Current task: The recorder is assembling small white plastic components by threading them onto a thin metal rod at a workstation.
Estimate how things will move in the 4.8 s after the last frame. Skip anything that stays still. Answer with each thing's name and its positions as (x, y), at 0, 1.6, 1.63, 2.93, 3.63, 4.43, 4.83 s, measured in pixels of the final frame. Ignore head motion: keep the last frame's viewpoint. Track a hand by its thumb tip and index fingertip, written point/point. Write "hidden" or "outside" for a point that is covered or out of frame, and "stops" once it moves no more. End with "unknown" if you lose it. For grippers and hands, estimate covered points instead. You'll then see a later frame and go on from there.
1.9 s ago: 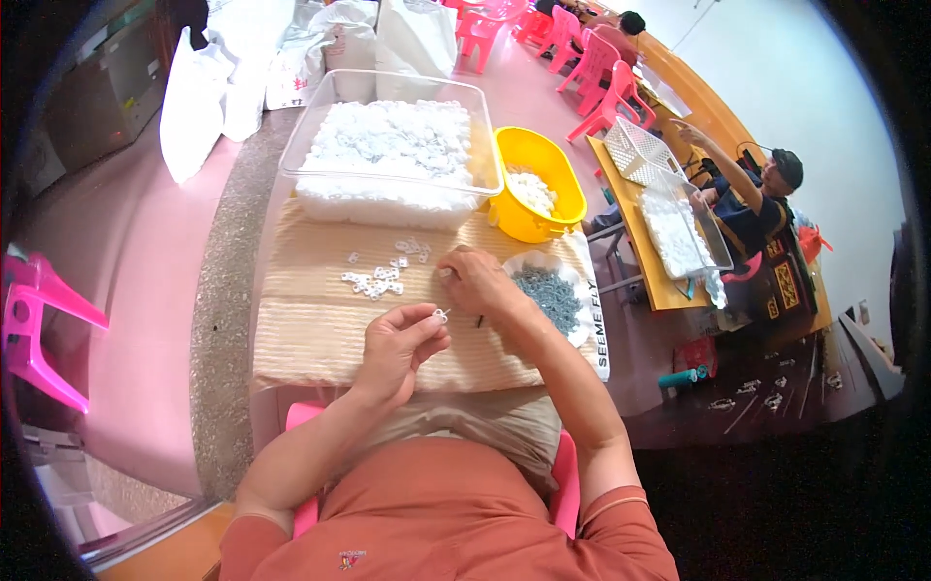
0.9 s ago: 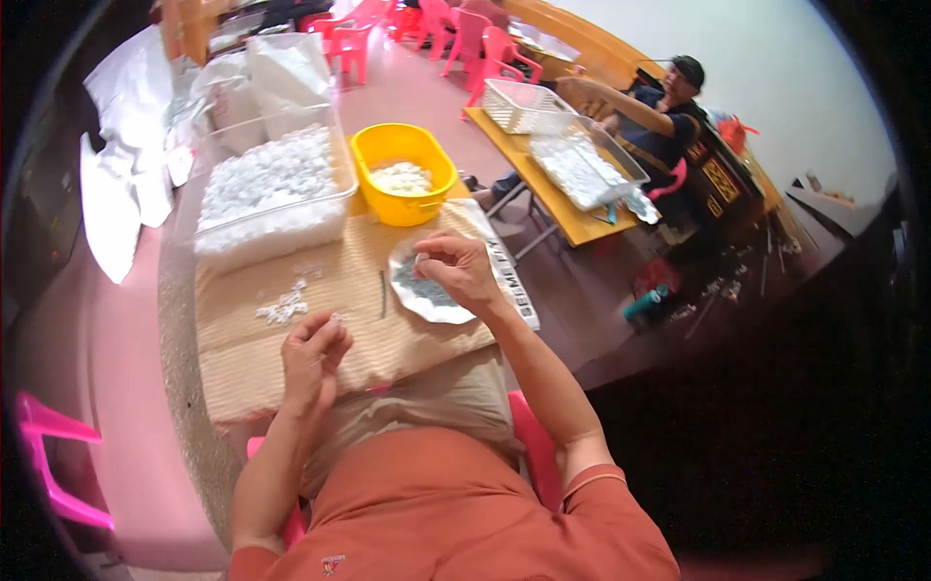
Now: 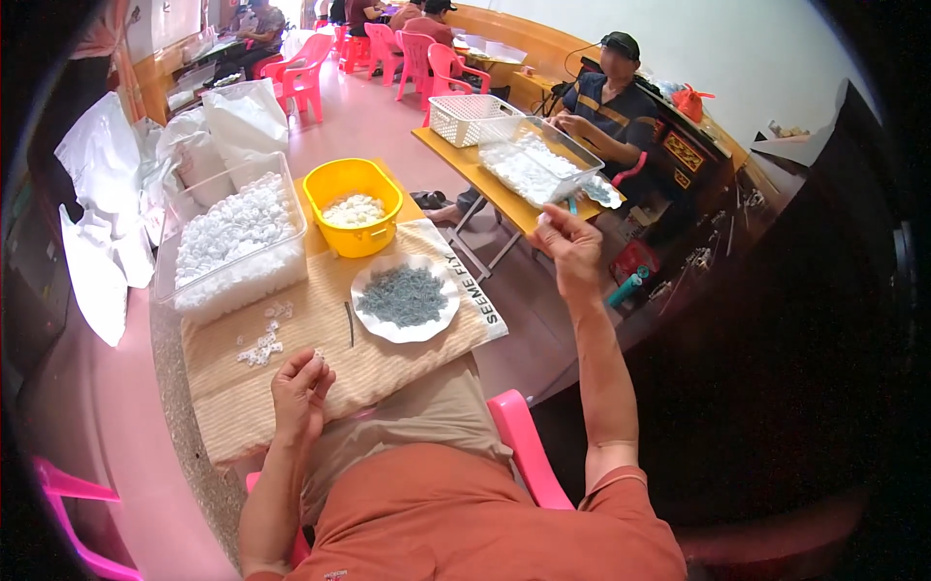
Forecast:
small white plastic clip half: (319, 353) (342, 365) (344, 364) (347, 370) stops
small white plastic piece with holes: (544, 218) (384, 352) (384, 352) (368, 363) stops
left hand: (316, 360)/(312, 352) (338, 371)/(338, 365) (339, 370)/(339, 364) (341, 373)/(345, 368) (341, 374)/(344, 369) (344, 376)/(349, 372) (346, 376)/(351, 372)
right hand: (541, 221)/(542, 207) (384, 360)/(376, 346) (385, 360)/(377, 346) (373, 369)/(365, 354) stops

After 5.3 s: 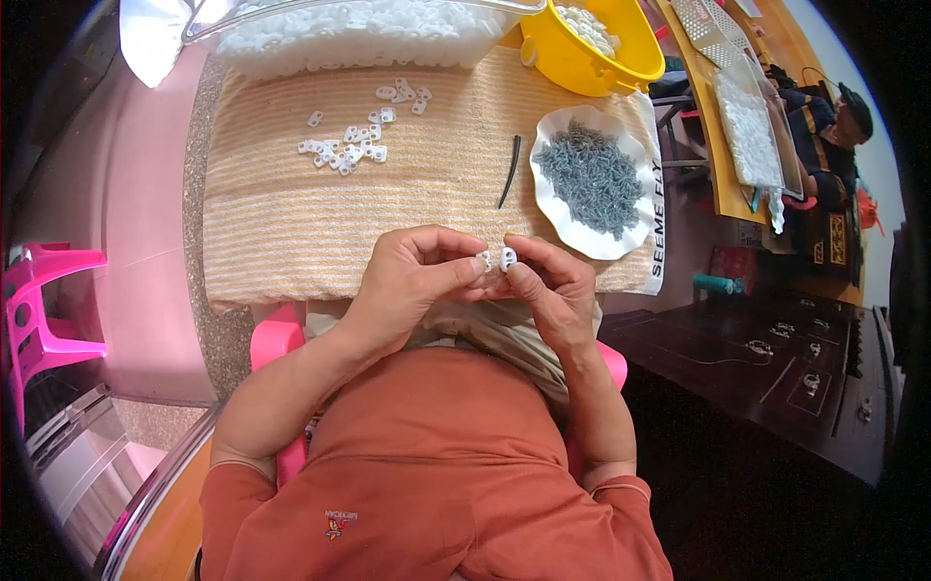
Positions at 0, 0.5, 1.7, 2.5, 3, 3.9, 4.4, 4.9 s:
left hand: (476, 261)/(482, 253) (477, 262)/(484, 253) (483, 265)/(489, 254) (487, 267)/(492, 255) (489, 268)/(495, 257) stops

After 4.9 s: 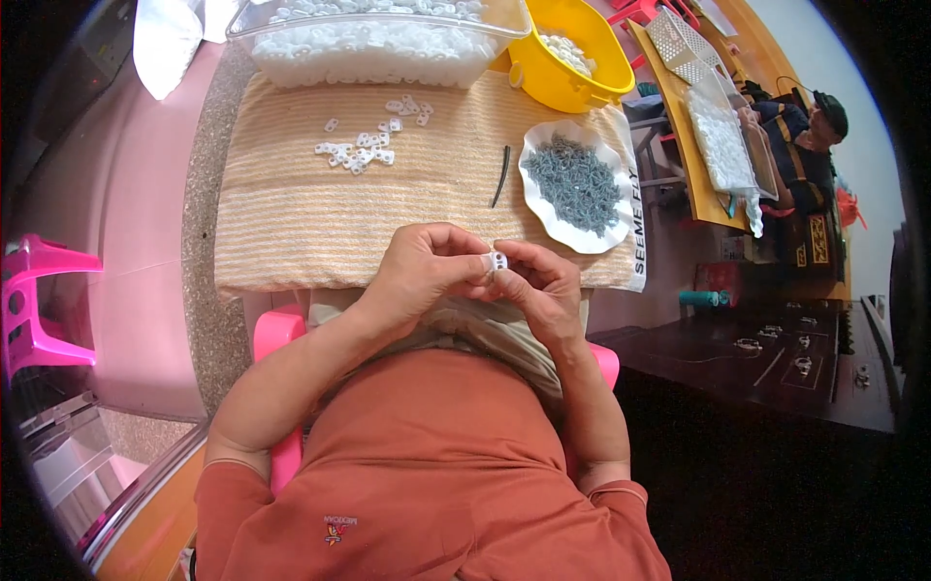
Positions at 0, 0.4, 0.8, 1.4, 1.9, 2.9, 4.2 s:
small white plastic piece with holes: (498, 261) (498, 262) (497, 265) (496, 269) (495, 275) (502, 276) (512, 289)
left hand: (488, 260)/(490, 255) (485, 258)/(488, 254) (483, 258)/(487, 255) (482, 261)/(485, 260) (482, 268)/(485, 265) (488, 270)/(488, 266) (501, 281)/(498, 276)
right hand: (500, 275)/(496, 245) (499, 275)/(493, 244) (498, 278)/(492, 249) (494, 285)/(491, 253) (494, 292)/(491, 259) (497, 293)/(495, 259) (506, 305)/(506, 270)

